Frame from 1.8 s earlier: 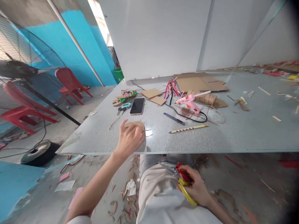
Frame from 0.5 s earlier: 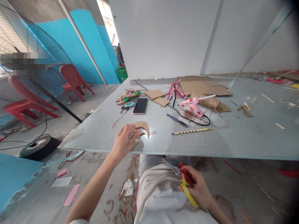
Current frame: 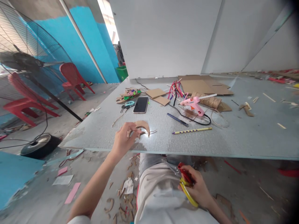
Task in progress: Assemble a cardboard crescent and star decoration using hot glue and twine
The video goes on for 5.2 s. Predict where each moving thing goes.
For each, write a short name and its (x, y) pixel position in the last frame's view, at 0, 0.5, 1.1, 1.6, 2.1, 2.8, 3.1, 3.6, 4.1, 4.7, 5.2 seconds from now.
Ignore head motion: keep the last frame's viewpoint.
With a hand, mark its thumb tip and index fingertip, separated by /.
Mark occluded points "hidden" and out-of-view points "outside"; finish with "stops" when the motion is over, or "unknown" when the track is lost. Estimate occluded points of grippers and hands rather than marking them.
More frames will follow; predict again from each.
scissors with red and yellow handles: (184, 179) (183, 179) (183, 179) (184, 178) (184, 177) (183, 177) (183, 177) (199, 164) (192, 139) (193, 137) (194, 133)
cardboard crescent: (143, 124) (144, 127) (127, 134) (136, 130) (137, 125) (139, 126) (139, 126) (142, 129) (150, 140) stops
cardboard star: (138, 133) (138, 133) (138, 134) (147, 128) (148, 119) (149, 117) (149, 118) (152, 121) (160, 136) (160, 134) (161, 133)
short piece of twine: hidden hidden hidden hidden hidden hidden hidden (153, 112) (159, 122) stops
left hand: (138, 129)/(136, 127) (146, 132)/(150, 126) (144, 131)/(145, 125) (149, 120)/(148, 123) (147, 114)/(146, 114) (146, 109)/(144, 112) (146, 110)/(144, 112) (148, 112)/(148, 113) (156, 123)/(154, 126) (157, 123)/(155, 125) (159, 122)/(157, 124)
right hand: (178, 185)/(178, 171) (178, 185)/(178, 172) (179, 184)/(178, 173) (180, 183)/(178, 172) (180, 182)/(179, 172) (180, 182)/(178, 172) (180, 182)/(178, 172) (194, 167)/(195, 156) (190, 144)/(193, 131) (194, 142)/(195, 131) (194, 136)/(197, 132)

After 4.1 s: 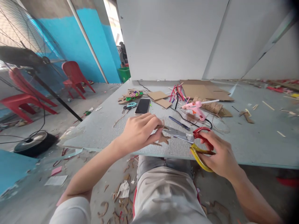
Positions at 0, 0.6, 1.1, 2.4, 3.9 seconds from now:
scissors with red and yellow handles: (194, 143) (196, 141) (196, 138) (198, 135) (204, 139)
cardboard crescent: (153, 142) (153, 144) (152, 143) (141, 141) hidden
cardboard star: (164, 139) (164, 137) (164, 136) (162, 136) (158, 130)
short piece of twine: (163, 125) (163, 127) (163, 126) (164, 127) (166, 135)
left hand: (160, 125)/(158, 128) (161, 125)/(158, 128) (162, 125)/(160, 127) (160, 125)/(159, 127) (158, 133)/(153, 129)
right hand: (192, 148)/(195, 136) (196, 146)/(197, 135) (197, 140)/(199, 136) (190, 139)/(193, 132) (198, 142)/(202, 135)

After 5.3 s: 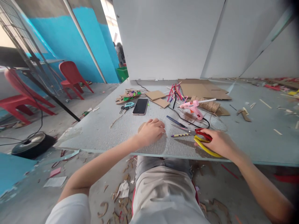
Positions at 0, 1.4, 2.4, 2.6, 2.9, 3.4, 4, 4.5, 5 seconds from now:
scissors with red and yellow handles: (199, 137) (190, 135) (226, 141) stops
pink hot glue gun: (192, 106) (192, 106) (192, 106) (191, 106) (180, 105) (175, 116) stops
cardboard crescent: (141, 128) (138, 135) stops
short piece of twine: hidden (167, 117) (157, 109) (155, 110) (156, 111) stops
left hand: (161, 133)/(163, 135) (170, 120)/(160, 118) (157, 108)/(154, 106) (154, 110)/(152, 109) (153, 114)/(155, 112) (154, 115)/(155, 114) stops
right hand: (194, 141)/(197, 134) (183, 139)/(185, 134) unknown

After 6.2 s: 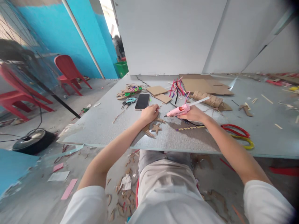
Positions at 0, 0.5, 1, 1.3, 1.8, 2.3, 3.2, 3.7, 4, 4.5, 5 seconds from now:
pink hot glue gun: (181, 110) (188, 103) stops
short piece of twine: (160, 107) (160, 107) (162, 106) (164, 110) (166, 110) (162, 118) (162, 119) stops
left hand: (157, 112)/(158, 110) (157, 110)/(158, 109) (162, 110)/(161, 107) (165, 112)/(164, 108) (157, 104)/(160, 104) (154, 115)/(159, 112) (161, 118)/(160, 118) stops
right hand: (178, 117)/(178, 117) (183, 108)/(187, 108) unknown

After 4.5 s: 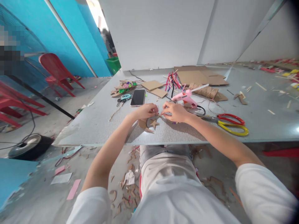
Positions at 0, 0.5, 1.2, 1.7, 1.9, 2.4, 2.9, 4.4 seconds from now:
left hand: (157, 113)/(156, 114) (156, 114)/(156, 114) (155, 115)/(158, 112) (149, 95)/(156, 100) (149, 93)/(160, 102) (153, 96)/(163, 109) (153, 98)/(161, 108) (160, 110)/(163, 96)
right hand: (164, 115)/(161, 116) (165, 116)/(161, 117) (164, 118)/(159, 117) (164, 107)/(163, 104) (164, 105)/(163, 102) (163, 105)/(163, 106) (164, 104)/(165, 106) (161, 109)/(160, 109)

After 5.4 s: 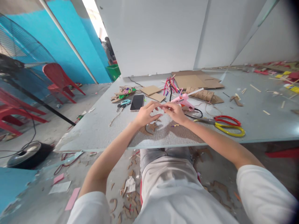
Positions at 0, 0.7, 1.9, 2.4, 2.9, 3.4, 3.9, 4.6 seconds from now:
cardboard crescent: (143, 129) (143, 129) (145, 125) (152, 109) (156, 112) (155, 111) (154, 114) (157, 117)
cardboard star: (153, 127) (153, 127) (153, 127) (162, 115) (160, 117) (160, 117) stops
left hand: (162, 115)/(162, 106) (157, 107)/(156, 100) (151, 117)/(149, 113) (151, 112)/(149, 108) (157, 115)/(157, 111) (157, 115)/(157, 112) (157, 114)/(155, 114) (160, 116)/(155, 117)
right hand: (162, 108)/(160, 109) (163, 107)/(164, 110) (160, 111)/(161, 114) (162, 110)/(160, 108) (161, 112)/(160, 112) (160, 111)/(159, 111) (161, 113)/(160, 113) (162, 116)/(164, 116)

